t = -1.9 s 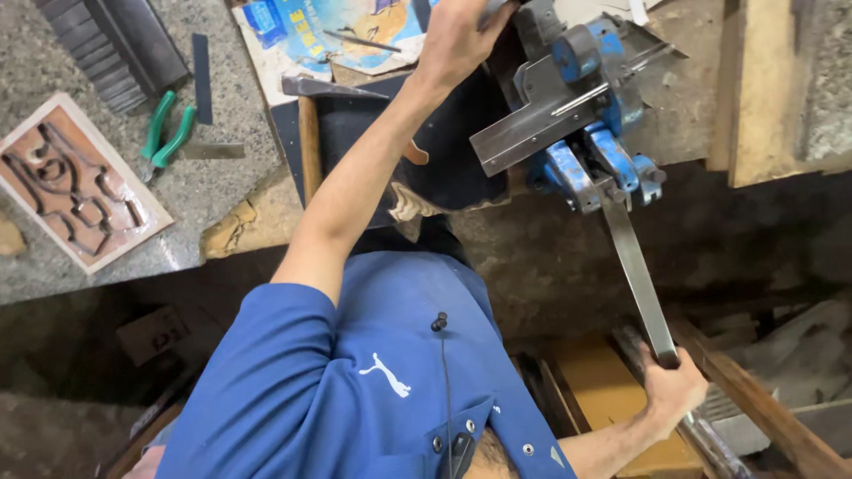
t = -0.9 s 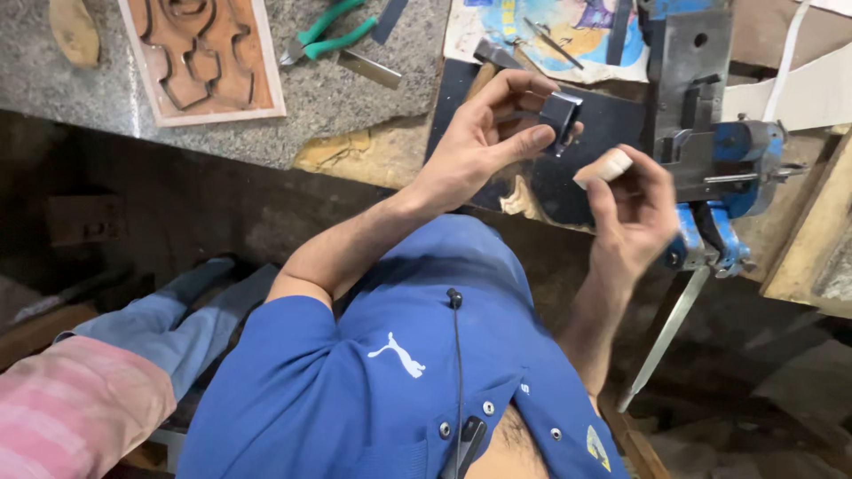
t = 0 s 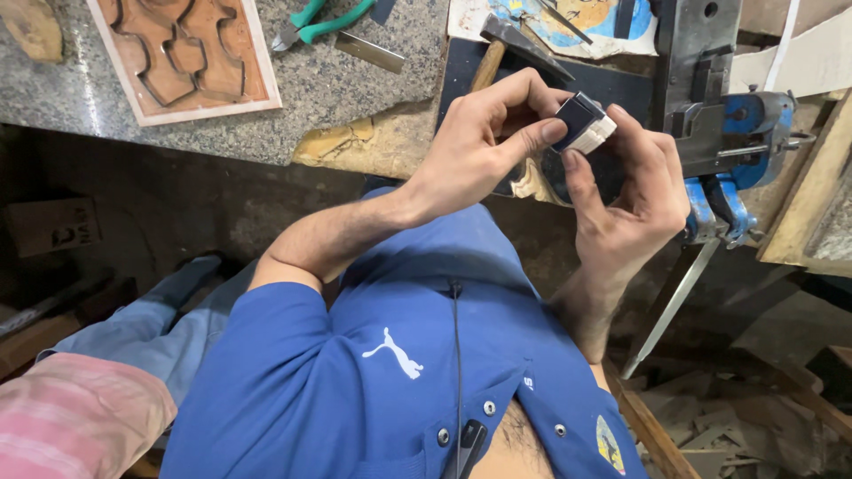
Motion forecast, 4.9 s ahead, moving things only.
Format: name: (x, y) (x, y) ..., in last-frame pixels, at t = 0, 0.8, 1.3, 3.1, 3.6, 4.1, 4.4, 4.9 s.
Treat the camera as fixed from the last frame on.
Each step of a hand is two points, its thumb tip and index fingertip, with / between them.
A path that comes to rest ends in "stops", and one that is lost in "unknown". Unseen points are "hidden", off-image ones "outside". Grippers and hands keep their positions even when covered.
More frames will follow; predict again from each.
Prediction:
bent dark steel strip: (576, 120) (589, 127) (591, 135) hidden hidden hidden (604, 68) (576, 69)
small curved wooden template: (594, 136) (598, 148) (606, 153) (531, 137) (531, 137) (531, 137) (531, 137) (590, 127)
long steel bender lever: (671, 309) (671, 309) (671, 309) (548, 345) (563, 352) (566, 324) (671, 307) (671, 307)
left hand: (559, 128)/(557, 122) (576, 126)/(575, 131) (566, 151)/(571, 142) unknown
right hand: (568, 148)/(617, 116) (550, 158)/(624, 121) (557, 157)/(625, 131) (536, 393)/(549, 399) (549, 399)/(561, 407) (541, 364)/(560, 367) (515, 215)/(542, 196) (565, 141)/(590, 110)

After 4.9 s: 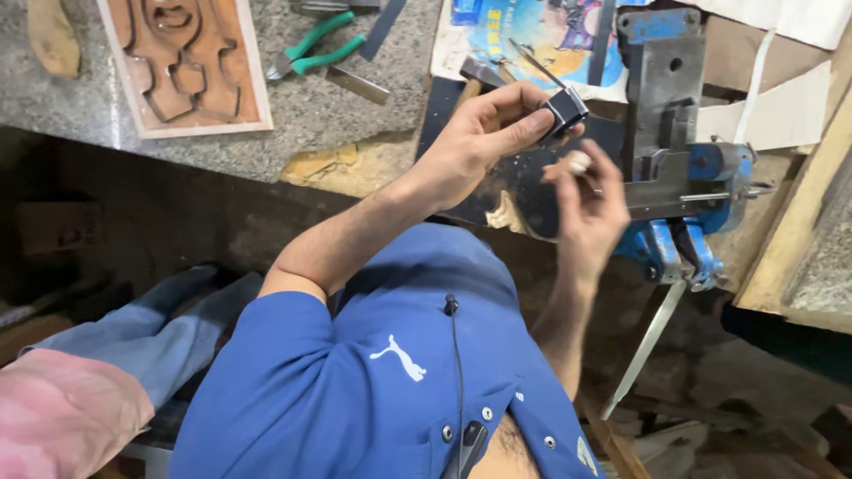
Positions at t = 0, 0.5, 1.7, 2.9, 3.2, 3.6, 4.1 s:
bent dark steel strip: (564, 110) (563, 128) (561, 159) (550, 190) (545, 191) (530, 200) (530, 189)
small curved wooden template: (567, 165) (532, 138) (485, 198) (521, 221) (527, 213) (516, 216) (529, 200)
left hand: (543, 120)/(562, 115) (547, 139)/(561, 130) (543, 145)/(568, 153) (520, 208)/(543, 178) (520, 213)/(541, 179) (505, 214)/(521, 193) (515, 192)/(521, 185)
right hand: (558, 177)/(583, 149) (555, 160)/(612, 136) (567, 194)/(601, 151) (567, 225)/(592, 185) (572, 225)/(555, 193) (553, 220)/(539, 209) (547, 189)/(538, 193)

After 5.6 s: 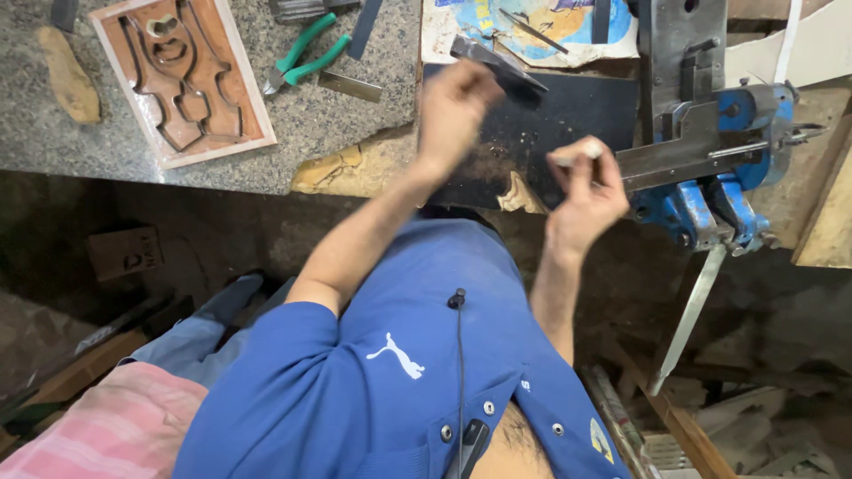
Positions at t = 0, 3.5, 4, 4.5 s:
small curved wooden template: (575, 154) (495, 158) stops
long steel bender lever: (688, 317) (576, 357) (587, 360) (602, 316)
right hand: (572, 152)/(580, 144) (574, 409)/(591, 414) (580, 402)/(597, 412) (587, 344)/(615, 341)

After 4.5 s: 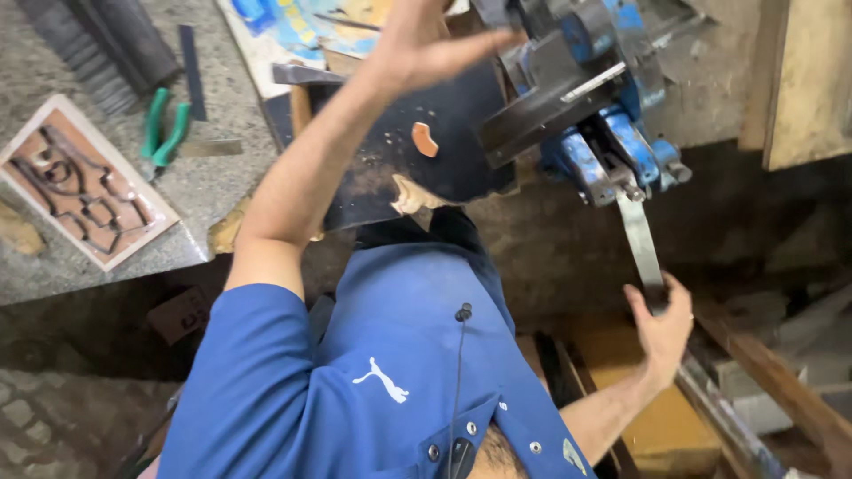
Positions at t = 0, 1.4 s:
small curved wooden template: (425, 138) (556, 68)
long steel bender lever: (642, 250) (699, 248)
left hand: (513, 48)/outside (455, 98)/(467, 79)
right hand: (631, 284)/(662, 273) (552, 66)/(570, 30)

